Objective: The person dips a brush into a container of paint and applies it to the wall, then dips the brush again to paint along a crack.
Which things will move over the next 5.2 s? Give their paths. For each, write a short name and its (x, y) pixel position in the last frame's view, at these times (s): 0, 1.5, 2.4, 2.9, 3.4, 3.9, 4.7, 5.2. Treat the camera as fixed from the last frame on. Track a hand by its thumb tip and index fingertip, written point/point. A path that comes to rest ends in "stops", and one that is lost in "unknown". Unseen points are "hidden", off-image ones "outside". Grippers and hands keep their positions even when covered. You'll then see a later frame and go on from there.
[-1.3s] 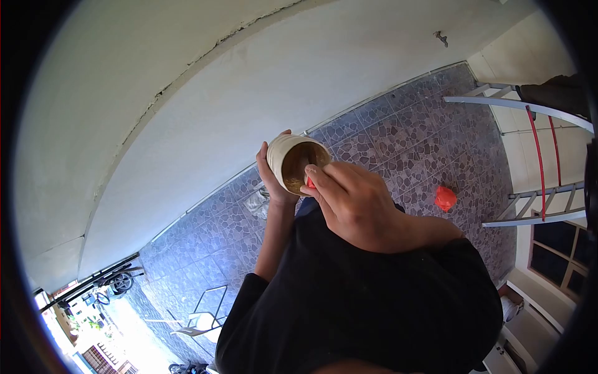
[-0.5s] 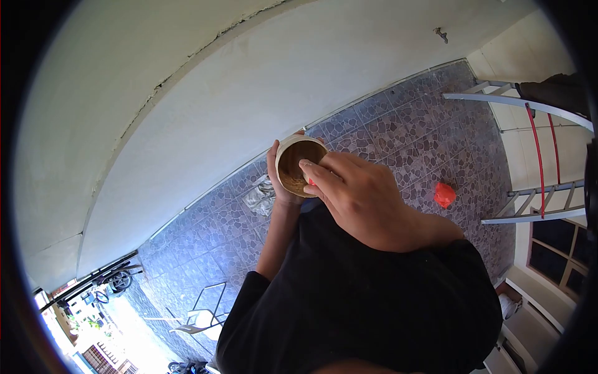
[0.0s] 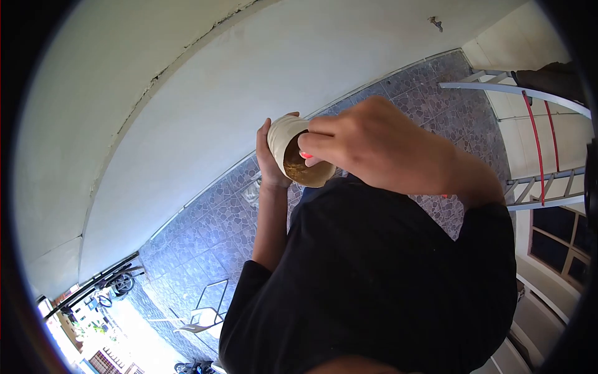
white plastic paint cup: (295, 150) (292, 153) (289, 154) (292, 146) (363, 100) (369, 78) (288, 136) (292, 131)
red-tipped wooden paintbrush: (305, 155) (295, 163) (294, 163) (300, 144) (399, 84) (406, 53) (294, 134) (306, 132)
left hand: (263, 123)/(295, 113) (267, 129)/(295, 126) (255, 136)/(288, 134) (260, 134)/(287, 125) (329, 82)/(353, 76) (330, 69)/(360, 63) (255, 129)/(285, 118) (258, 123)/(292, 117)
right hand: (324, 155)/(316, 143) (309, 166)/(314, 155) (297, 170)/(300, 157) (303, 152)/(305, 140) (405, 86)/(404, 80) (414, 59)/(412, 53) (303, 141)/(305, 133) (313, 138)/(315, 131)

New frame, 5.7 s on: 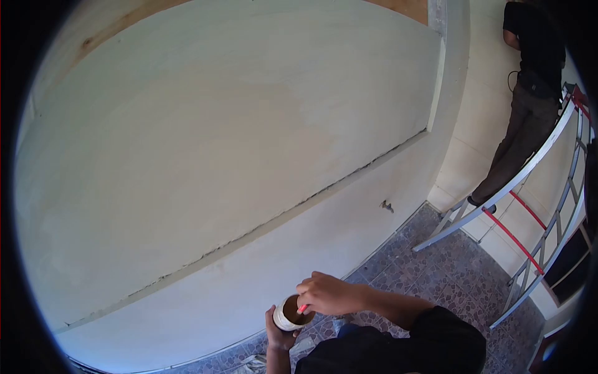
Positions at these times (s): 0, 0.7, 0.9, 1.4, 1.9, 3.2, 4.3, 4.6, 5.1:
white plastic paint cup: (292, 313) (331, 287) (333, 293) (330, 311) (330, 304) (345, 279) (338, 278) (336, 274) (335, 273)
red-tipped wooden paintbrush: (301, 310) (347, 279) (352, 288) (348, 301) (346, 291) (366, 248) (363, 239) (358, 240) (353, 239)
left hand: (271, 306)/(293, 302) (312, 280)/(334, 277) (313, 285)/(340, 284) (307, 309)/(331, 304) (308, 301)/(330, 297) (322, 275)/(346, 274) (320, 275)/(342, 270) (318, 269)/(342, 266) (316, 271)/(339, 265)
right hand: (306, 313)/(305, 310) (353, 281)/(352, 279) (358, 292)/(357, 288) (353, 295)/(355, 290) (351, 290)/(347, 285) (365, 248)/(368, 236) (378, 219)/(378, 213) (373, 221)/(369, 218) (366, 226)/(361, 226)

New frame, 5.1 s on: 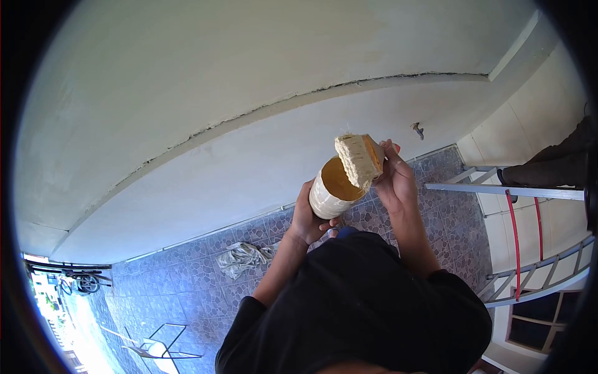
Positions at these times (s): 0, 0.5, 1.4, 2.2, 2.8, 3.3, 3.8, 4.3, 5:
white plastic paint cup: (335, 188) (327, 183) (306, 164) (310, 178) (293, 186) (304, 178) (315, 177) (287, 188) (273, 189)
red-tipped wooden paintbrush: (370, 156) (365, 146) outside hidden hidden hidden hidden hidden hidden
left hand: (314, 179)/(344, 180) (306, 177)/(337, 176) (288, 167)/(323, 162) (290, 176)/(324, 175) (273, 186)/(305, 181) (284, 178)/(320, 174) (296, 175)/(331, 175) (272, 186)/(303, 184) (263, 190)/(291, 185)
right hand: (392, 146)/(385, 143) (396, 147)/(395, 136) outside unknown

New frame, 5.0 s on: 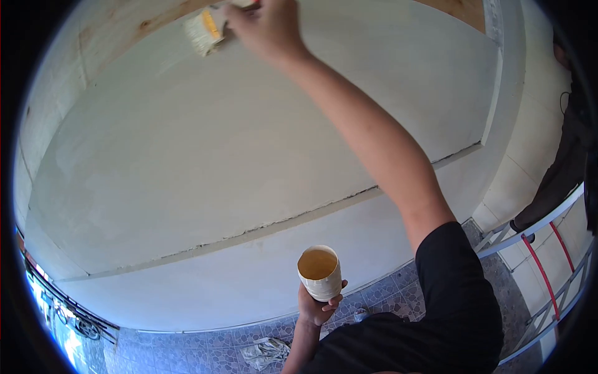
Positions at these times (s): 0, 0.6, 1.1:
white plastic paint cup: (320, 273) (349, 253) (346, 258)
red-tipped wooden paintbrush: (216, 23) (430, 21) (418, 15)
left hand: (311, 274)/(334, 269) (339, 253)/(362, 252) (335, 257)/(361, 256)
right hand: (227, 9)/(235, 14) (448, 19)/(450, 16) (426, 4)/(430, 10)

